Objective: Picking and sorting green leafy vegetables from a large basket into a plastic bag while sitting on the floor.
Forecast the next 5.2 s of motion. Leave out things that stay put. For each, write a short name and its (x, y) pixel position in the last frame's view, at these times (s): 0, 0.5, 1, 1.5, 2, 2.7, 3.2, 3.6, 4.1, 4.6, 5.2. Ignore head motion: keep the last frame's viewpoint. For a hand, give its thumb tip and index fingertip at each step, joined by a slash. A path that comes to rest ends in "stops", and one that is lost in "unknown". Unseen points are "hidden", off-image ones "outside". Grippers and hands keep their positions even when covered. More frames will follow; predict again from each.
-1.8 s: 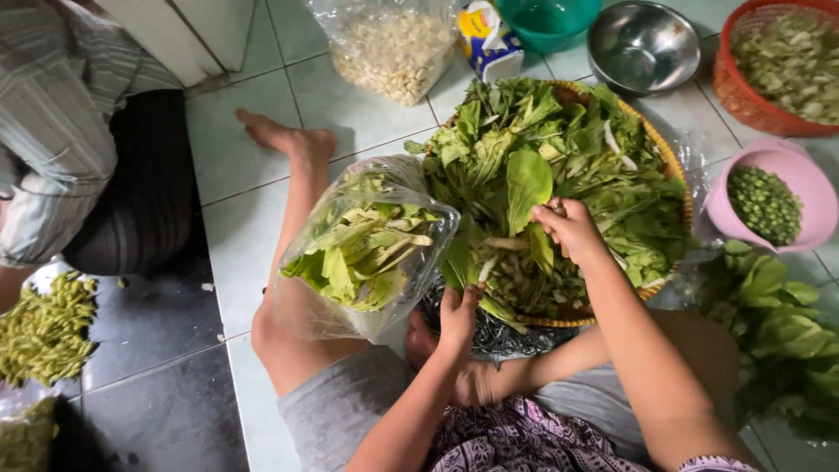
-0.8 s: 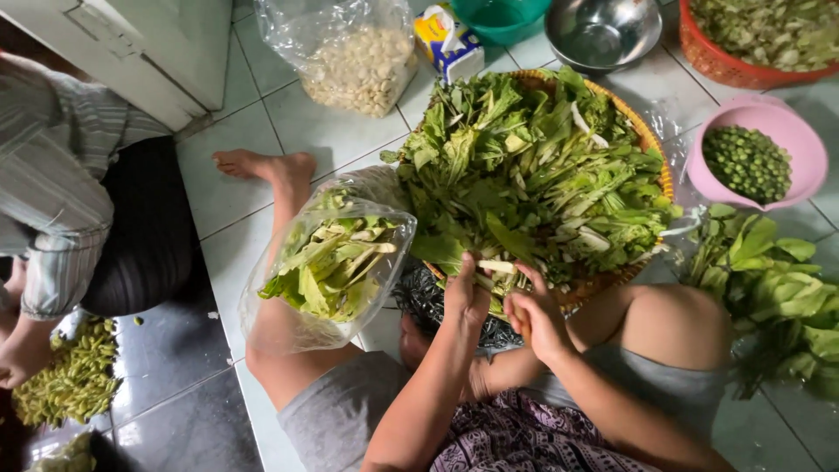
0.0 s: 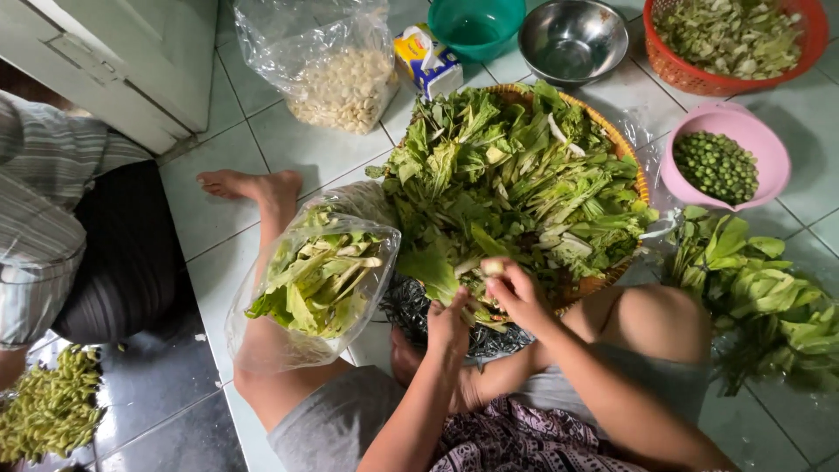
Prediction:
bunch of green leaves: (434, 273) (424, 290) (419, 289) (403, 304) (418, 291) (433, 290) (429, 289) (431, 289) (421, 292) (418, 294) (441, 258)
small knife: hidden hidden hidden hidden hidden (538, 194) (548, 174) hidden hidden hidden (525, 243)
left hand: (463, 288)/(459, 291) (439, 311)/(447, 319) (420, 310)/(443, 314) (409, 319)/(421, 317) (440, 319)/(432, 304) (454, 319)/(451, 325) (450, 318)/(445, 323) (453, 319)/(450, 323) (440, 316)/(445, 321) (435, 320)/(431, 308) (471, 290)/(461, 279)
right hand: (488, 281)/(482, 265) (504, 261)/(506, 251) (468, 277)/(473, 254) (465, 305)/(471, 298) (482, 267)/(483, 256) (547, 214)/(530, 194) (558, 183)/(558, 188) (570, 147)/(560, 130) (503, 261)/(509, 261) (497, 265)/(508, 244) (502, 249)/(509, 250)

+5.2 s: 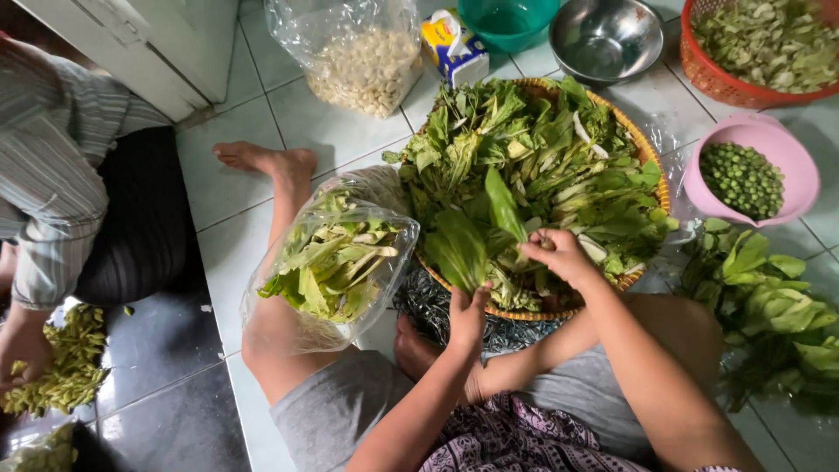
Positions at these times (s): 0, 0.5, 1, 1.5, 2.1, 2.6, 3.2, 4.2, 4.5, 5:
bunch of green leaves: (458, 250) (448, 255) (441, 262) (444, 266) (452, 259) (458, 252) (450, 254) (461, 261) (460, 261) (439, 279)
small knife: (545, 243) (523, 260) (532, 252) (540, 307) (534, 304) (534, 293) (535, 282) (512, 289) (511, 286) hidden
left hand: (486, 285)/(476, 273) (477, 261)/(460, 260) (473, 277)/(453, 272) (474, 285)/(458, 270) (496, 279)/(480, 274) (469, 269)/(490, 278) (480, 267)/(482, 253) (476, 290)/(488, 284) (471, 294)/(480, 285) (459, 297)/(461, 291)
right hand: (521, 246)/(528, 248) (521, 264)/(517, 259) (522, 261)/(528, 254) (517, 285)/(506, 281) (515, 274)/(509, 277) (513, 297)/(498, 279) (515, 295)/(515, 279) (494, 298)/(496, 289) (490, 295)/(492, 288) (496, 291)/(496, 281)

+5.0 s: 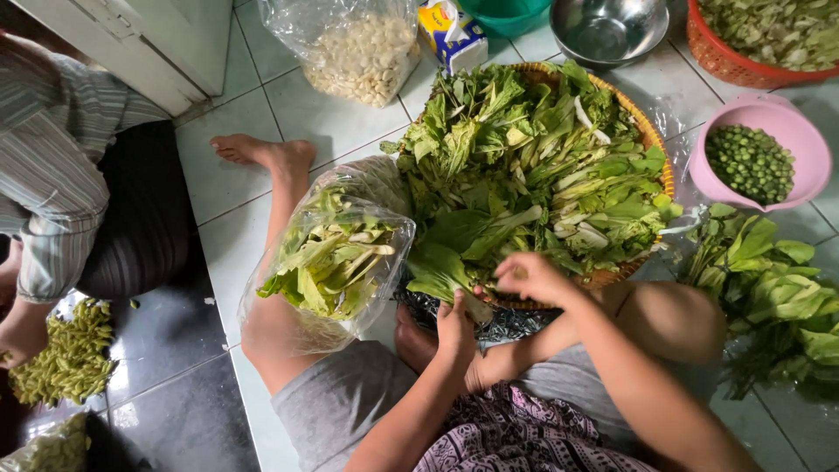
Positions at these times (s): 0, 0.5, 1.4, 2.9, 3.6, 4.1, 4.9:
clear plastic bag of greens: (330, 256) (330, 256) (330, 256) (330, 256) (306, 224) (255, 171) (285, 232)
bunch of green leaves: (440, 271) (434, 274) (464, 250) (469, 244) (415, 243) (391, 203) (412, 231)
small knife: hidden hidden (514, 256) (564, 230) (431, 183) (281, 131) (541, 185)
left hand: (460, 289)/(462, 283) (466, 292)/(460, 294) (482, 281)/(481, 277) (490, 275)/(490, 275) (406, 249)/(402, 259) (370, 241)/(377, 242) (399, 272)/(396, 273)
right hand: (498, 283)/(497, 273) (526, 237)/(526, 231) (486, 261)/(493, 259) (536, 231)/(538, 225) (328, 189)/(329, 203) (284, 113)/(262, 134) (516, 197)/(520, 178)

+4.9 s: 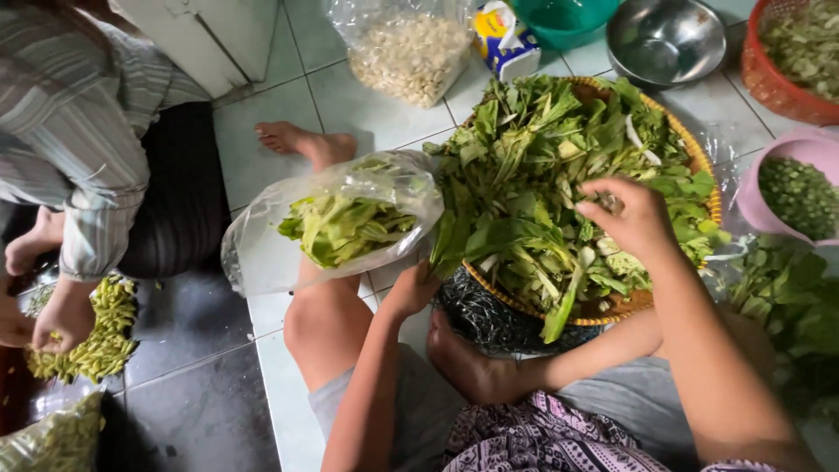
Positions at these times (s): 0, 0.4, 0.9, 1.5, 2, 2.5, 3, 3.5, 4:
bunch of green leaves: (454, 236) (454, 263) (459, 284) (496, 249) (491, 241) (465, 244) (475, 239) (468, 241) (468, 241)
small knife: (606, 202) (570, 249) (568, 238) (577, 270) (585, 260) (582, 278) (562, 297) (553, 303) (547, 306)
left hand: (438, 276)/(433, 277) (467, 299)/(472, 301) (467, 311)/(478, 318) (527, 269)/(519, 261) (526, 268)/(520, 264) (507, 247)/(506, 246) (524, 256)/(514, 254) (519, 271)/(510, 260) (514, 274)/(508, 261)
right hand: (578, 212)/(584, 194) (557, 262)/(564, 250) (555, 243)/(555, 233) (547, 282)/(551, 276) (554, 268)/(559, 255) (571, 247)/(565, 235) (542, 261)/(532, 251) (533, 263)/(531, 269) (523, 270)/(525, 275)

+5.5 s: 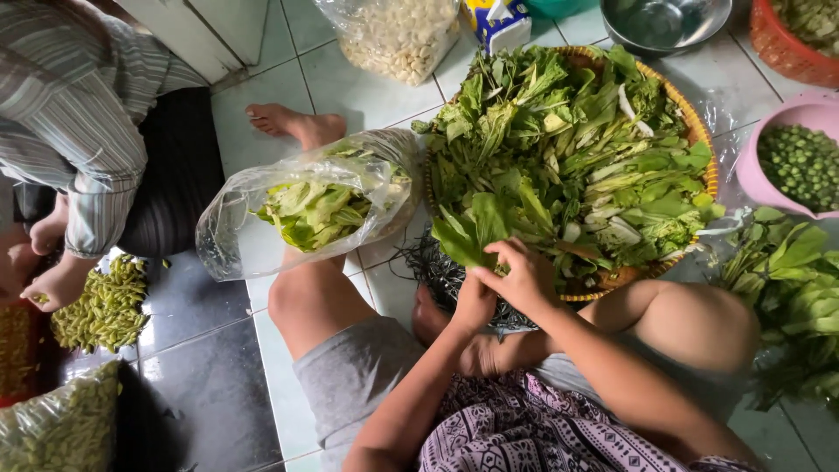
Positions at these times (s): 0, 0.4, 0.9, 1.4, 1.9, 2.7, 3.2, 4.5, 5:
bunch of green leaves: (472, 233) (477, 238) (479, 235) (467, 238) (478, 231) (456, 214) (465, 216) (483, 201) (467, 218)
left hand: (501, 277)/(489, 253) (480, 258)/(482, 247) (490, 263)/(491, 251) (479, 256)/(475, 242) (498, 260)/(497, 249) (472, 226)/(471, 214) (479, 239)/(482, 230) (467, 251)/(461, 222) (444, 268)/(441, 253)
right hand: (475, 270)/(487, 252) (491, 253)/(495, 257) (516, 232)/(524, 234) (493, 265)/(494, 248) (498, 256)/(503, 253) (484, 277)/(491, 272) (516, 260)/(521, 251) (493, 288)/(495, 280) (503, 263)/(504, 258)

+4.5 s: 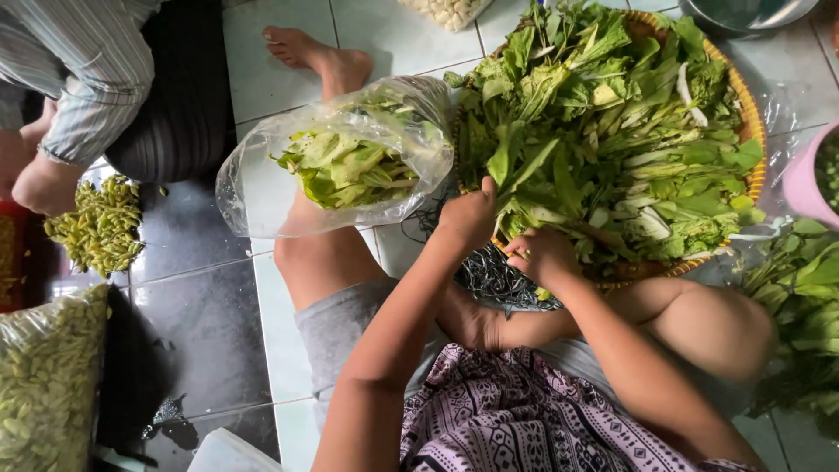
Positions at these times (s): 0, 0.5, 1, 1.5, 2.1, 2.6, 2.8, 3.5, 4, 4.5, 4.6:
clear plastic bag of greens: (346, 157) (346, 157) (318, 95) (358, 149) (339, 108) (338, 70) (335, 80) (352, 154) (353, 152) (316, 95) (317, 87)
bunch of green leaves: (514, 168) (494, 184) (437, 142) (483, 163) (417, 121) (376, 64) (385, 90) (558, 221) (474, 164) (406, 120) (401, 106)
left hand: (488, 219)/(486, 187) (462, 234)/(461, 217) (397, 170)/(393, 167) (457, 220)/(446, 196) (372, 155)/(364, 143) (351, 109)/(343, 93) (362, 134)/(354, 110) (524, 248)/(536, 232) (440, 192)/(441, 171) (387, 146)/(385, 134) (383, 174)/(381, 162)
right hand: (508, 260)/(511, 253) (525, 237)/(527, 232) (557, 213)/(555, 212) (555, 214)/(558, 209) (531, 233)/(531, 230) (539, 230)/(539, 227) (535, 229)/(535, 226) (536, 225)/(539, 228) (520, 233)/(520, 231) (530, 234)/(531, 233) (532, 232)/(533, 232)

